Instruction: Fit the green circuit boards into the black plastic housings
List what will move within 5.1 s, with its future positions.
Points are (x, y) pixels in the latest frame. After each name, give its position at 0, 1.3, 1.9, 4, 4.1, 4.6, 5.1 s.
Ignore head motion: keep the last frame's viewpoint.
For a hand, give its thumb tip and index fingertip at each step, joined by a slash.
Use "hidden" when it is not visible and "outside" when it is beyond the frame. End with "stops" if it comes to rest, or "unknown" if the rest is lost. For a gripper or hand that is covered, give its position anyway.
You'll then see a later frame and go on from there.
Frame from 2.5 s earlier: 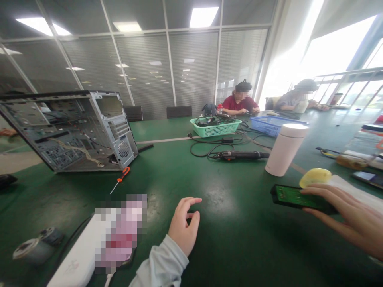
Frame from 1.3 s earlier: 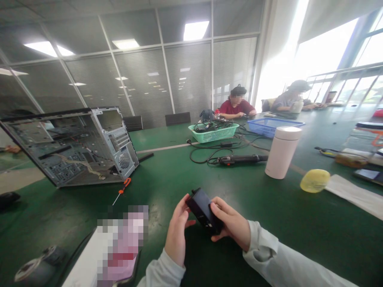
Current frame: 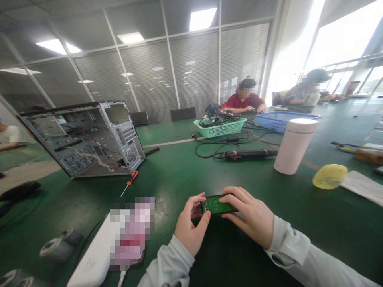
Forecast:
green circuit board with display: (219, 205) (224, 204) (224, 208) (199, 196) (202, 199) (214, 212) (221, 205)
black plastic housing: (220, 206) (227, 206) (223, 209) (352, 205) stops
left hand: (208, 211)/(205, 202) (212, 214)/(209, 203) (211, 216)/(209, 200) (200, 197)/(199, 197) (206, 204)/(199, 198) (209, 222)/(206, 193) (205, 220)/(203, 194)
right hand: (225, 211)/(221, 203) (231, 209)/(220, 196) (224, 216)/(220, 200) (318, 220)/(308, 187) (288, 224)/(276, 193) (219, 218)/(214, 202) (224, 208)/(219, 196)

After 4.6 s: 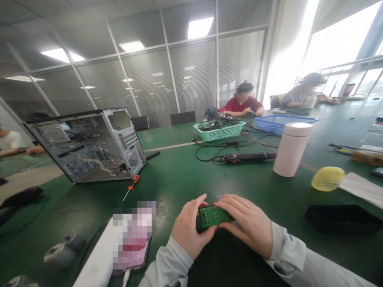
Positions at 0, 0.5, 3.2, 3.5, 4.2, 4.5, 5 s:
green circuit board with display: (215, 215) (222, 209) hidden (263, 203) hidden hidden hidden
black plastic housing: (342, 219) (342, 219) hidden (264, 208) (218, 216) (221, 212) (219, 206)
left hand: (210, 226)/(207, 196) (206, 224)/(205, 197) (204, 226)/(214, 210) (205, 227)/(212, 207) (197, 217)/(204, 215) (196, 210)/(202, 205) (194, 206)/(196, 192)
right hand: (221, 222)/(215, 205) (225, 212)/(220, 200) unknown

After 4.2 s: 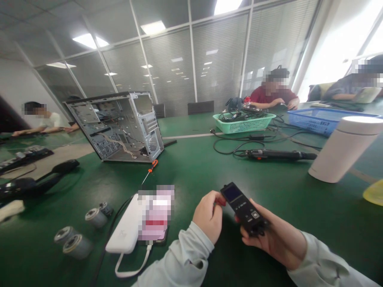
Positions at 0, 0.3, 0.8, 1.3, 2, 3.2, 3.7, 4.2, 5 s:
green circuit board with display: hidden hidden hidden (253, 202) (247, 205) (218, 191) (218, 191) (217, 190) (227, 196)
black plastic housing: (242, 209) (245, 206) (245, 200) (252, 204) (251, 211) (253, 197) (258, 188) (298, 201) outside
left hand: (217, 206)/(225, 206) (217, 199)/(223, 196) (216, 195)/(217, 181) (231, 207)/(232, 195) (237, 218)/(235, 194) (214, 193)/(228, 193) (215, 191)/(228, 193) (208, 189)/(226, 192) (233, 200)/(222, 195)
right hand: (242, 200)/(235, 213) (242, 205)/(233, 209) (250, 197)/(245, 199) (253, 210)/(246, 194) (251, 213)/(247, 195) (251, 197)/(237, 197) (264, 192)/(256, 181) unknown

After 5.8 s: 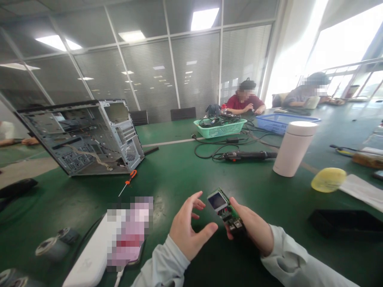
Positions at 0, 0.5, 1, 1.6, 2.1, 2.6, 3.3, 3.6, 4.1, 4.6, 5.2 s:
green circuit board with display: (226, 212) (224, 212) (321, 190) (349, 215) (344, 222) hidden hidden hidden (215, 205) (213, 206) (204, 198)
black plastic housing: (345, 223) (345, 223) (345, 223) (345, 223) (345, 223) (277, 208) (221, 196) (216, 201) (213, 208) (212, 211) (225, 204)
left hand: (211, 223)/(201, 195) (206, 218)/(207, 202) (200, 218)/(204, 202) (199, 217)/(204, 202) (198, 219)/(205, 203) (200, 219)/(205, 203) (198, 219)/(203, 201) (193, 207)/(195, 192) (201, 210)/(202, 200) (199, 208)/(200, 200) (199, 207)/(197, 196)
right hand: (224, 193)/(221, 217) (225, 199)/(214, 212) (329, 198)/(316, 182) (358, 223)/(338, 203) unknown

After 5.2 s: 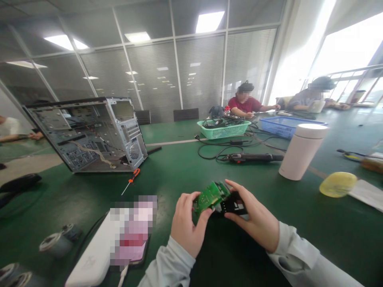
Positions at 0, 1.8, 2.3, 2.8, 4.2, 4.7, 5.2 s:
green circuit board with display: (211, 198) (195, 199) (197, 199) (204, 200) (219, 216) (234, 214) (243, 207)
black plastic housing: (233, 204) (354, 229) stops
left hand: (205, 207)/(202, 196) (191, 201)/(207, 201) (191, 201)/(207, 200) (199, 199)/(209, 203) (222, 221)/(214, 210) (200, 198)/(207, 200) (203, 200)/(208, 203)

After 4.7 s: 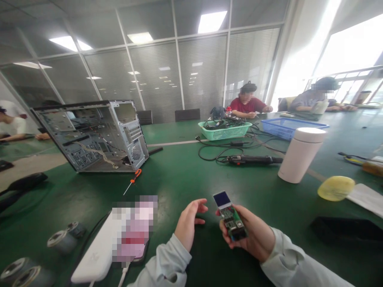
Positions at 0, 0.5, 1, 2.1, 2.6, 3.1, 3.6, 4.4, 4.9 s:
green circuit board with display: (230, 216) (239, 210) (219, 216) (357, 221) (342, 229) (268, 212) (222, 201) (223, 205) (224, 207)
black plastic housing: (347, 231) (347, 231) (347, 231) (347, 231) (347, 231) (266, 217) (221, 209) (227, 203) (224, 208)
left hand: (199, 200)/(206, 202) (201, 201)/(207, 204) (198, 200)/(205, 204) (200, 204)/(205, 204) (201, 204)/(206, 206) (206, 213)/(209, 207) (206, 212)/(211, 214) (201, 207)/(201, 200) (207, 215)/(207, 199)
right hand: (227, 204)/(218, 216) (234, 198)/(224, 208) (221, 219)/(218, 206) (368, 235)/(346, 207) unknown

